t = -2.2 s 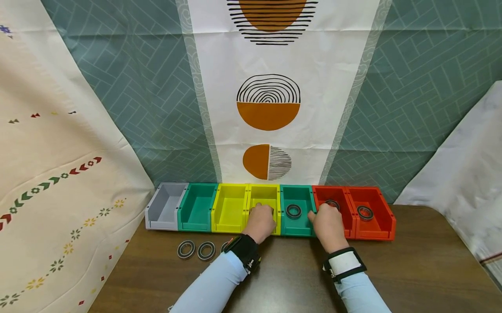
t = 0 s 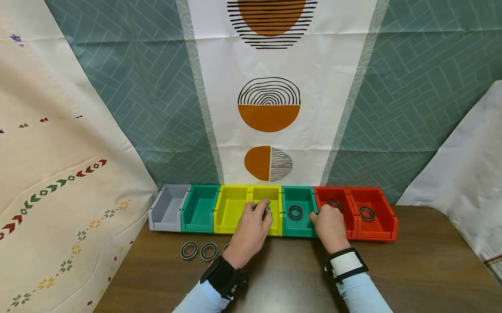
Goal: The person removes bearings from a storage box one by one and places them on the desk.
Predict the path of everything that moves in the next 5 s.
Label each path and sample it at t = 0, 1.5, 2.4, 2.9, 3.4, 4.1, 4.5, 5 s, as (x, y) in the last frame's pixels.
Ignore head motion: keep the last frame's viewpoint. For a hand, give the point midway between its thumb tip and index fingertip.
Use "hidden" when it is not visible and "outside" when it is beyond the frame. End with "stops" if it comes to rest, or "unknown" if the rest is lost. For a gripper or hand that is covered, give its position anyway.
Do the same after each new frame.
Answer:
black and silver ring bearing: (262, 210) (248, 230) (249, 249) (247, 252) (257, 254) stops
left hand: (269, 208) (253, 227) (251, 249) (248, 251) (258, 255) (261, 256) (262, 257) (253, 208)

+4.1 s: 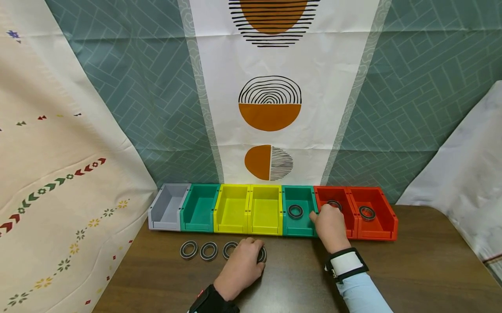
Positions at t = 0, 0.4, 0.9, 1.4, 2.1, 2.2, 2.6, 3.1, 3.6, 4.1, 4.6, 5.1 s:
left hand: (261, 256) (262, 256) (254, 207) (250, 211) stops
right hand: (313, 218) (314, 217) (314, 218) (314, 218) (312, 217) (310, 211) (289, 203) (285, 209) (289, 212) (288, 219) (288, 219) (290, 208)

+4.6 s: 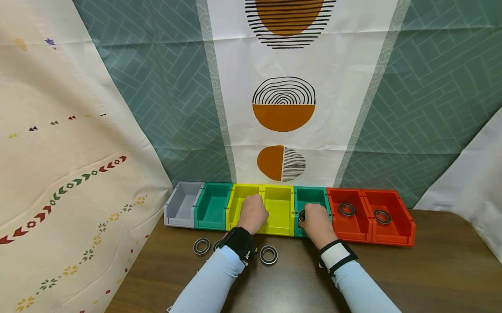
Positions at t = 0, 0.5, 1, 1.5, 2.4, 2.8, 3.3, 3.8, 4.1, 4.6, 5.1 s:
black and silver ring bearing: (304, 216) (306, 209) (309, 207) (307, 210) (298, 229) (293, 239) (292, 251) stops
right hand: (300, 220) (301, 209) (303, 205) (300, 209) (290, 228) (286, 240) (286, 253) (287, 258) (287, 258) (286, 255) (295, 218)

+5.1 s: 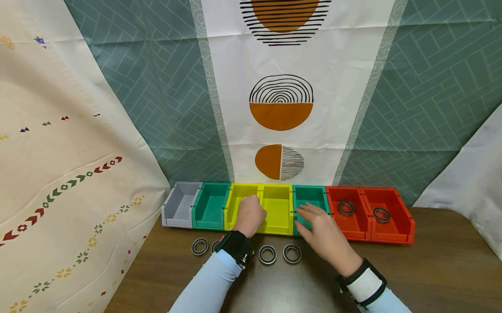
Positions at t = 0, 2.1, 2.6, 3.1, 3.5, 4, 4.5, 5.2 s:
black and silver ring bearing: (346, 208) (343, 206) (342, 210) (341, 213) (340, 216) (339, 216) (342, 214) (339, 208)
right hand: (294, 218) (336, 211) (337, 210) (337, 219) (338, 221) (337, 222) (338, 216) (334, 206)

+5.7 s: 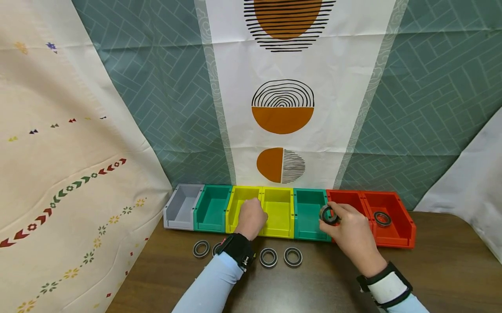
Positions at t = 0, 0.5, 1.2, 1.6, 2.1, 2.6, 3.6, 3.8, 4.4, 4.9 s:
black and silver ring bearing: (329, 215) (323, 223) (318, 238) (316, 247) (318, 252) stops
right hand: (323, 213) (316, 220) (309, 239) (308, 248) (311, 253) (312, 259) (312, 258) (312, 258) (319, 230) (351, 203)

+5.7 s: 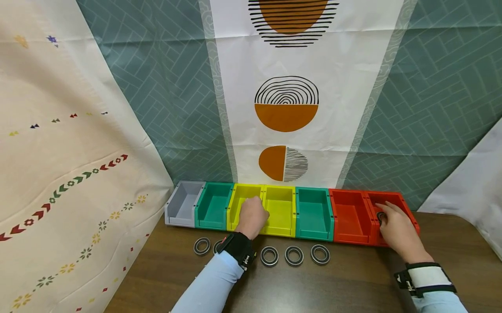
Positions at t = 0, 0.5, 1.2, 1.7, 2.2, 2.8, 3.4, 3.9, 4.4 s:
black and silver ring bearing: (384, 217) (384, 220) (384, 223) (384, 222) (385, 221) (386, 222) (392, 217) (392, 211) (379, 206)
right hand: (379, 212) (377, 218) (377, 221) (378, 224) (379, 226) (382, 226) (386, 216) (384, 209) (372, 205)

